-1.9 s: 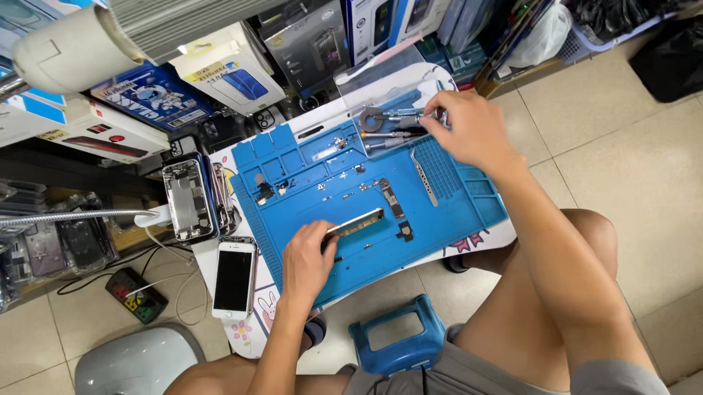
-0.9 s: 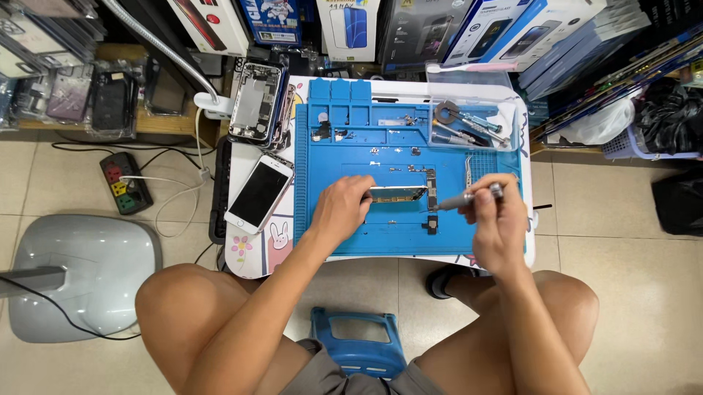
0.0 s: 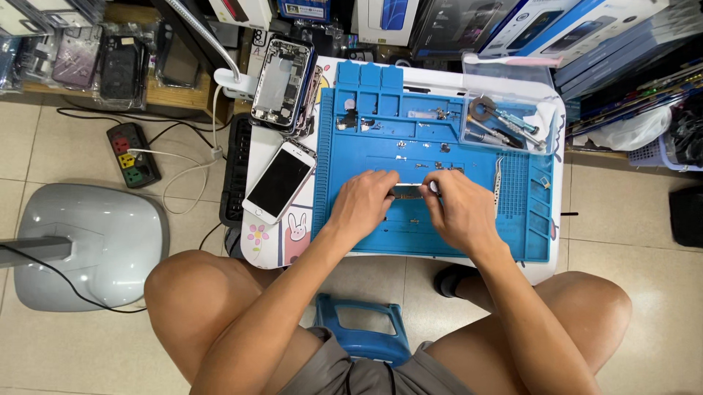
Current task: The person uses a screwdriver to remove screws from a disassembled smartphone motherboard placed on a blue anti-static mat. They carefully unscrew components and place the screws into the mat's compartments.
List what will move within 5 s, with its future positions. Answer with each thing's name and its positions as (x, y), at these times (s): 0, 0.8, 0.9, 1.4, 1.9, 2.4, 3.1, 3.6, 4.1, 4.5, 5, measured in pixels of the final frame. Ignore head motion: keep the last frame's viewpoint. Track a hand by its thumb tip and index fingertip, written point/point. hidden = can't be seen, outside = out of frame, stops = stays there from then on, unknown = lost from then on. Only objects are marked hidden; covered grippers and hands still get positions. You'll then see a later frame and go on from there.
silver precision screwdriver: (432, 189) (426, 188) (426, 187) (426, 184) (423, 187) hidden hidden (433, 191) (446, 192) stops
left hand: (387, 195)/(395, 190) (388, 197)/(391, 194) (388, 198)/(391, 194) (386, 197)/(393, 192) (385, 197)/(394, 189) (385, 196)/(393, 188) (386, 197)/(394, 189) (387, 197)/(395, 189) (388, 200)/(394, 196) (404, 197)/(396, 191) (403, 197)/(394, 192)
right hand: (425, 184)/(426, 185) (423, 186)/(425, 188) (423, 185)/(423, 188) (421, 182)/(424, 183) (418, 184)/(422, 185) (412, 181)/(407, 174) (414, 183)/(412, 176) (425, 193)/(427, 184) (436, 194)/(440, 189) (433, 195)/(439, 194) (434, 193)/(440, 195)

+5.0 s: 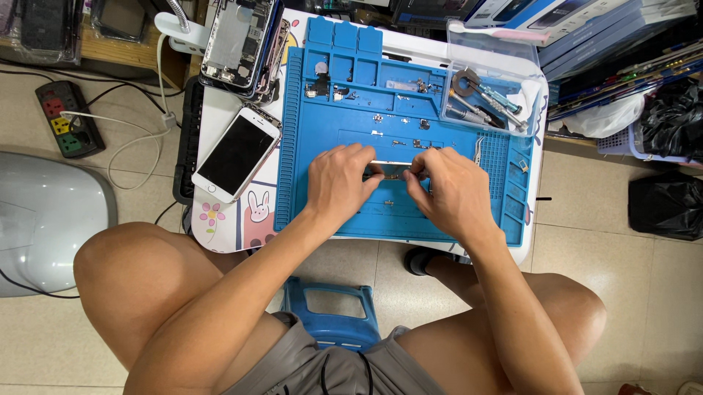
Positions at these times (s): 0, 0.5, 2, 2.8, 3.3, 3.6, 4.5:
right hand: (411, 171)/(417, 174) (410, 172)/(414, 173) (411, 157)/(405, 149) (401, 157)/(400, 153) (409, 162)/(404, 155) (411, 162)/(405, 154) (414, 179)/(416, 173)

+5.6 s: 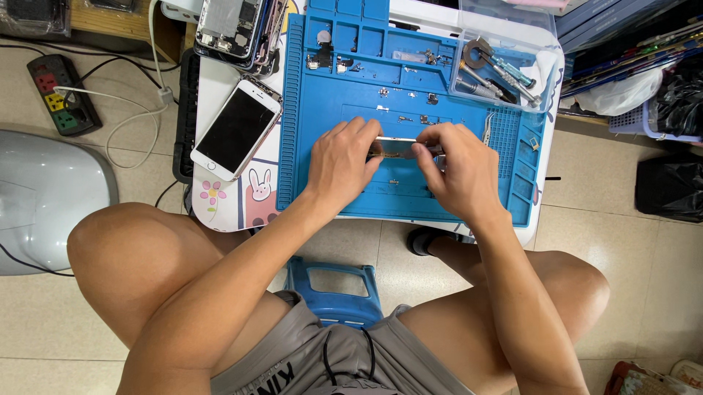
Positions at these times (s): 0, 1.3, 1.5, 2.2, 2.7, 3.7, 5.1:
silver precision screwdriver: (433, 149) (423, 143) (423, 145) (431, 140) (437, 135) (513, 90) hidden
curved metal tweezers: (488, 128) (488, 128) (488, 128) (488, 128) (488, 128) (488, 128) (505, 170)
right hand: (417, 142)/(421, 143) (414, 144)/(416, 147) (414, 144)/(417, 146) (406, 139)/(408, 138) (424, 133)/(423, 127) (518, 97)/(519, 92) (476, 164)/(473, 157)

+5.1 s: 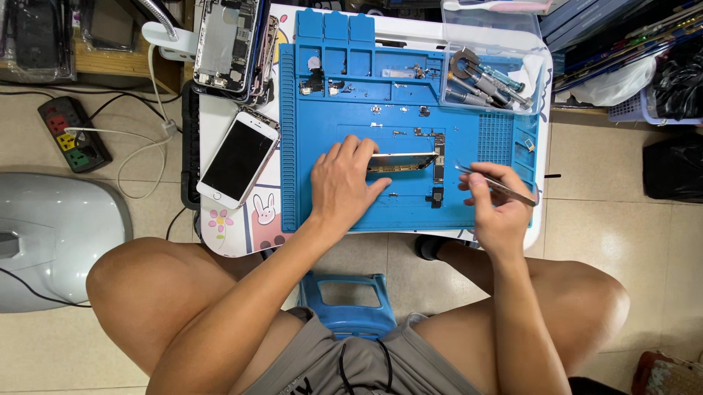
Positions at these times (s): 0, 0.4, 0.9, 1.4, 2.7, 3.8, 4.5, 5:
curved metal tweezers: (498, 185) (453, 192) (428, 200) (420, 199) (419, 203) (524, 153) (457, 95) (446, 94)
right hand: (473, 174)/(470, 167) (423, 189)/(425, 180) (407, 193)/(403, 188) (404, 189)/(401, 186) (404, 192)/(398, 188) (482, 134)/(483, 129) (443, 91)/(441, 88) (438, 91)/(435, 88)

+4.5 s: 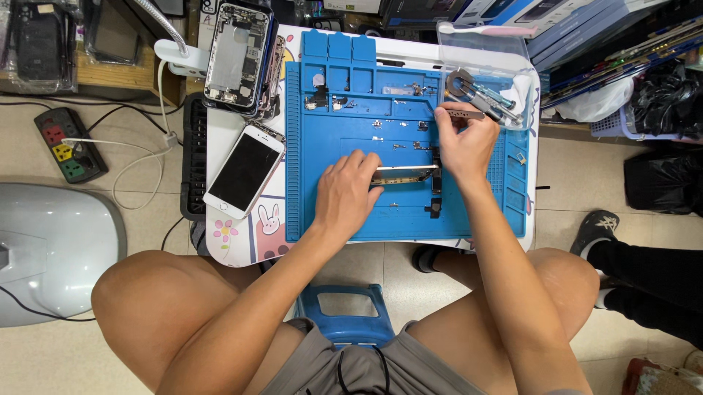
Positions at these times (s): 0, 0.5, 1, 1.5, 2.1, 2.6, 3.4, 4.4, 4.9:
curved metal tweezers: (460, 113) (455, 114) (470, 119) (430, 193) (420, 192) (421, 192) (421, 193) (413, 208) (428, 205)
right hand: (443, 108)/(440, 105) (437, 108)/(435, 105) (448, 111)/(450, 105) (410, 190)/(410, 186) (404, 189)/(403, 185) (407, 187)/(403, 186) (407, 188)/(403, 187) (401, 202)/(394, 203) (409, 200)/(406, 200)

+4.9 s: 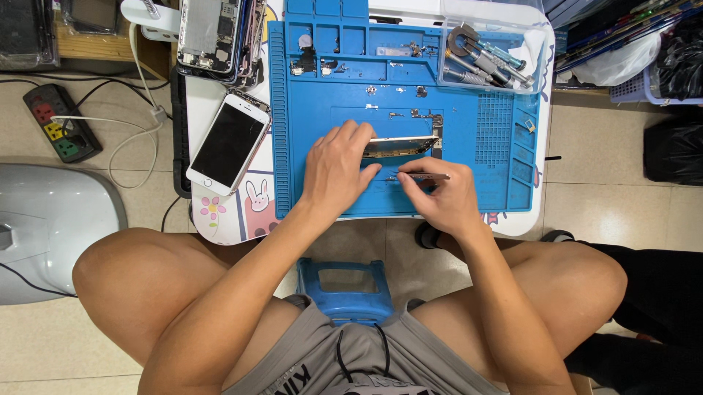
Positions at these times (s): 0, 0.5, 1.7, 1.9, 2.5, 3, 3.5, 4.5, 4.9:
curved metal tweezers: (423, 177) (423, 175) (485, 120) (473, 82) (452, 74) (450, 72) (464, 150) (418, 169) (417, 170)
right hand: (402, 173)/(399, 172) (401, 171)/(397, 171) (446, 112)/(446, 107) (448, 73)/(449, 67) (431, 67)/(430, 64) (430, 67)/(429, 64) (425, 143)/(432, 139) (404, 160)/(399, 160) (403, 160)/(399, 160)

